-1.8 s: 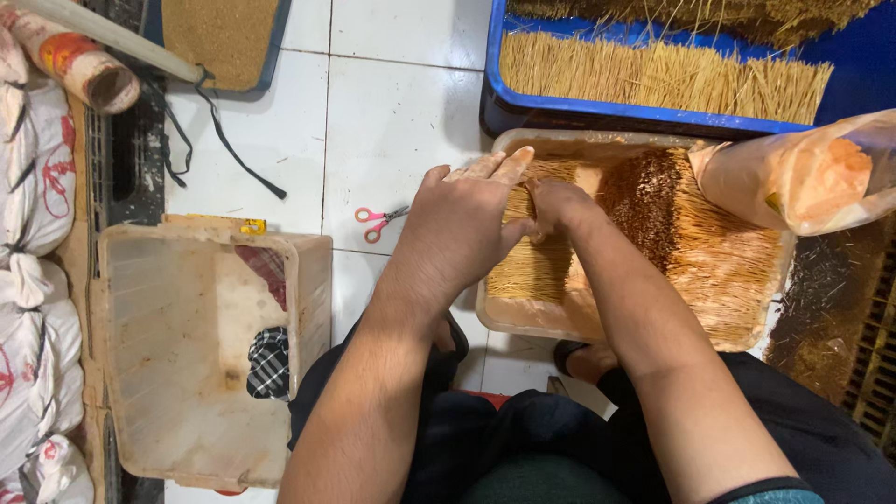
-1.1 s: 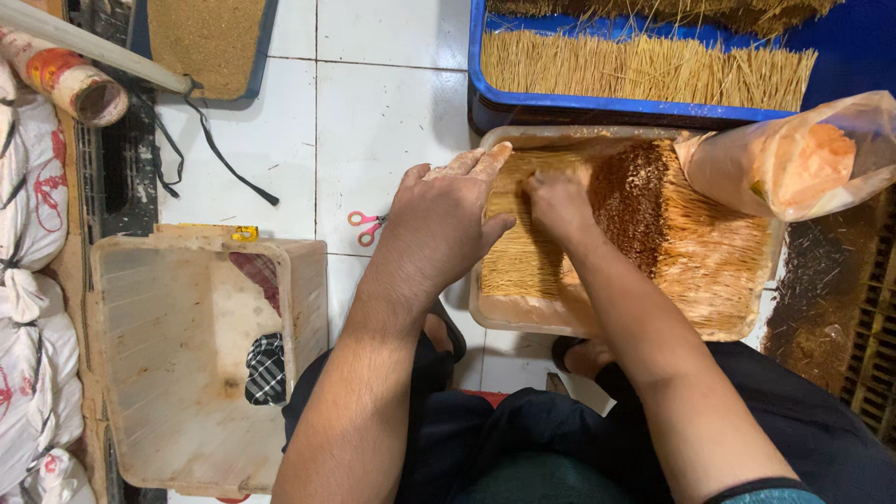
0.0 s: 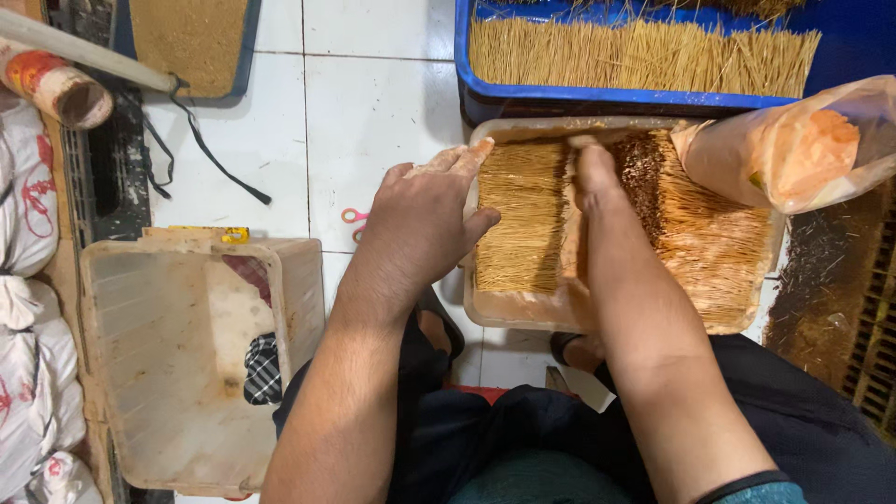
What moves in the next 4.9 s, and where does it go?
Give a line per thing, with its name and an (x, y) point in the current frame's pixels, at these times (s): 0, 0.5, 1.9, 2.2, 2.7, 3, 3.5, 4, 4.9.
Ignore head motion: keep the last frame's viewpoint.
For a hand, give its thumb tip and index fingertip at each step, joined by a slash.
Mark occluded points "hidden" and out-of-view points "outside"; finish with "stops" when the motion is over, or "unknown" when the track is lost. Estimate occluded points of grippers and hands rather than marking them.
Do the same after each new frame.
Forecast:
left hand: (498, 219)/(478, 142) (463, 191)/(446, 154) (471, 204)/(454, 142) (473, 198)/(458, 137) (484, 208)/(475, 138) (489, 208)/(476, 137) (491, 202)/(476, 130) (501, 202)/(489, 132) (499, 201)/(487, 131)
right hand: (576, 139)/(562, 135) (591, 164)/(576, 186) (562, 212)/(552, 239) (577, 210)/(572, 212) (647, 180)/(673, 158) (767, 153)/(770, 116) (795, 131)/(801, 114) (516, 243)/(517, 234) (526, 234)/(531, 236)

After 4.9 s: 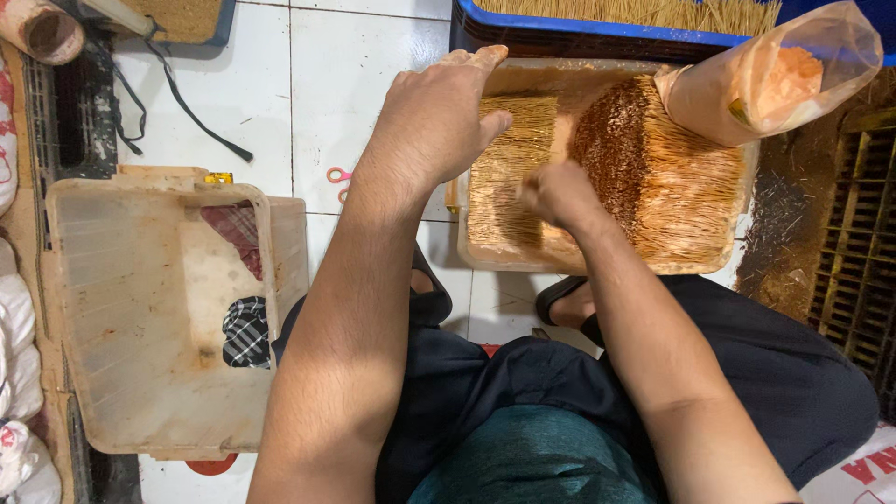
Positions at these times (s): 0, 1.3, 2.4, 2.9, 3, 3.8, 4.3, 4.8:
right hand: (517, 187)/(521, 191) (546, 170)/(549, 172) (728, 112)/(735, 84) (792, 69)/(802, 59) (729, 97)/(736, 70) (530, 106)/(524, 104) (547, 118)/(542, 125) (553, 119)/(557, 123)

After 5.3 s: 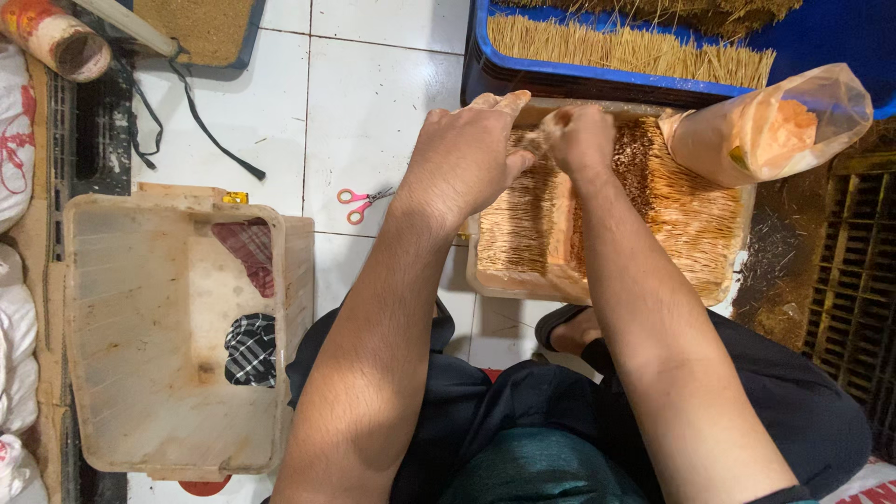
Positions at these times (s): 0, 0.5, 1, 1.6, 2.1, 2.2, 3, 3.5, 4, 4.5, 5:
right hand: (552, 128)/(552, 127) (557, 150)/(566, 141) (809, 93)/(803, 81) (780, 109)/(789, 104) (555, 206)/(556, 206) (561, 220)/(564, 222) (585, 153)/(589, 142) (571, 150)/(558, 156) (582, 120)/(569, 140) (551, 196)/(551, 213) (554, 234)/(548, 253)

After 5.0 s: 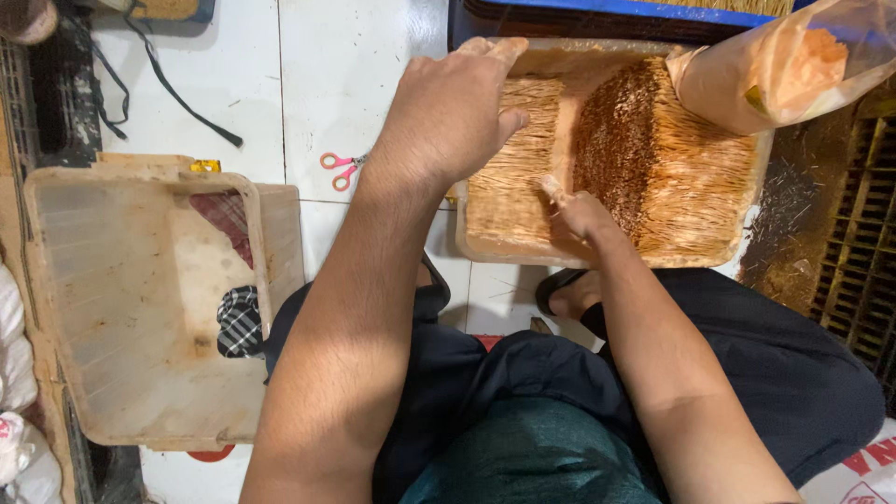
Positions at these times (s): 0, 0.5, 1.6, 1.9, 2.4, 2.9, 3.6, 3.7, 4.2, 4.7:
right hand: (551, 198)/(546, 218) (536, 181)/(558, 163) (504, 237)/(504, 185) (511, 240)/(506, 196) (512, 221)/(499, 192) (518, 228)/(502, 181) (518, 245)/(506, 203) (519, 245)/(503, 189) (511, 215)/(512, 205) (518, 201)/(516, 167)

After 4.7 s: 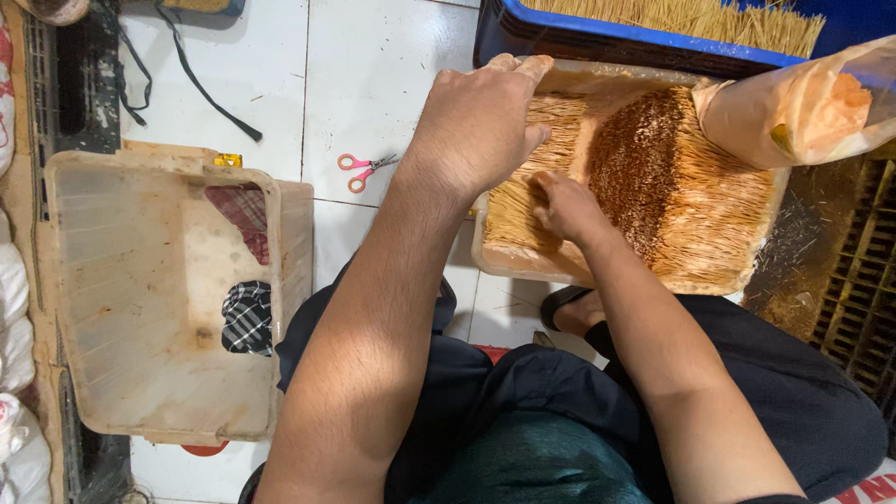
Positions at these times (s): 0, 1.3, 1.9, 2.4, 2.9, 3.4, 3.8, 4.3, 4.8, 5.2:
right hand: (531, 210)/(531, 176) (529, 255)/(510, 209) (528, 254)/(520, 199) (524, 233)/(521, 207) (532, 233)/(532, 209) (587, 178)/(597, 176) (583, 170)/(559, 183) (508, 239)/(507, 232) (529, 223)/(523, 192) (533, 234)/(520, 196)

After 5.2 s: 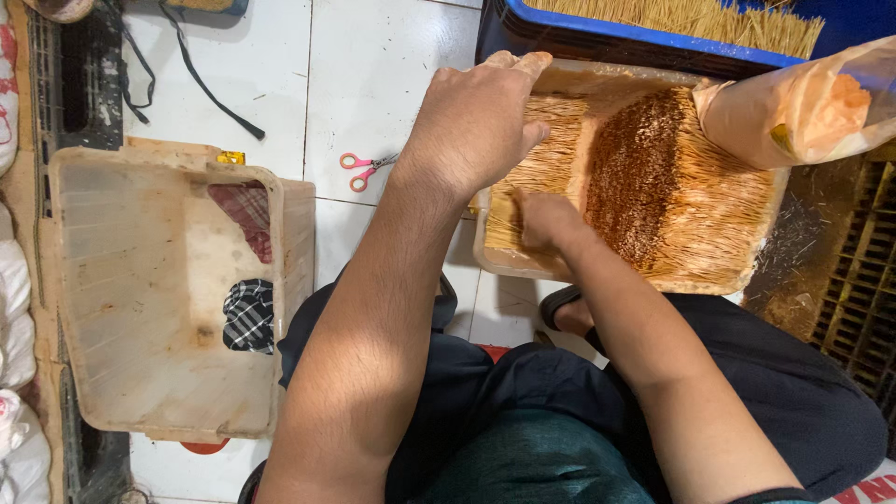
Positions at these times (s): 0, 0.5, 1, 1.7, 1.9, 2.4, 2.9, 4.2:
right hand: (533, 233)/(520, 195) (525, 243)/(519, 196) (528, 218)/(517, 187) (587, 170)/(580, 190) (590, 177)/(566, 203) (573, 177)/(590, 173) (527, 218)/(527, 206) (533, 172)/(535, 147)

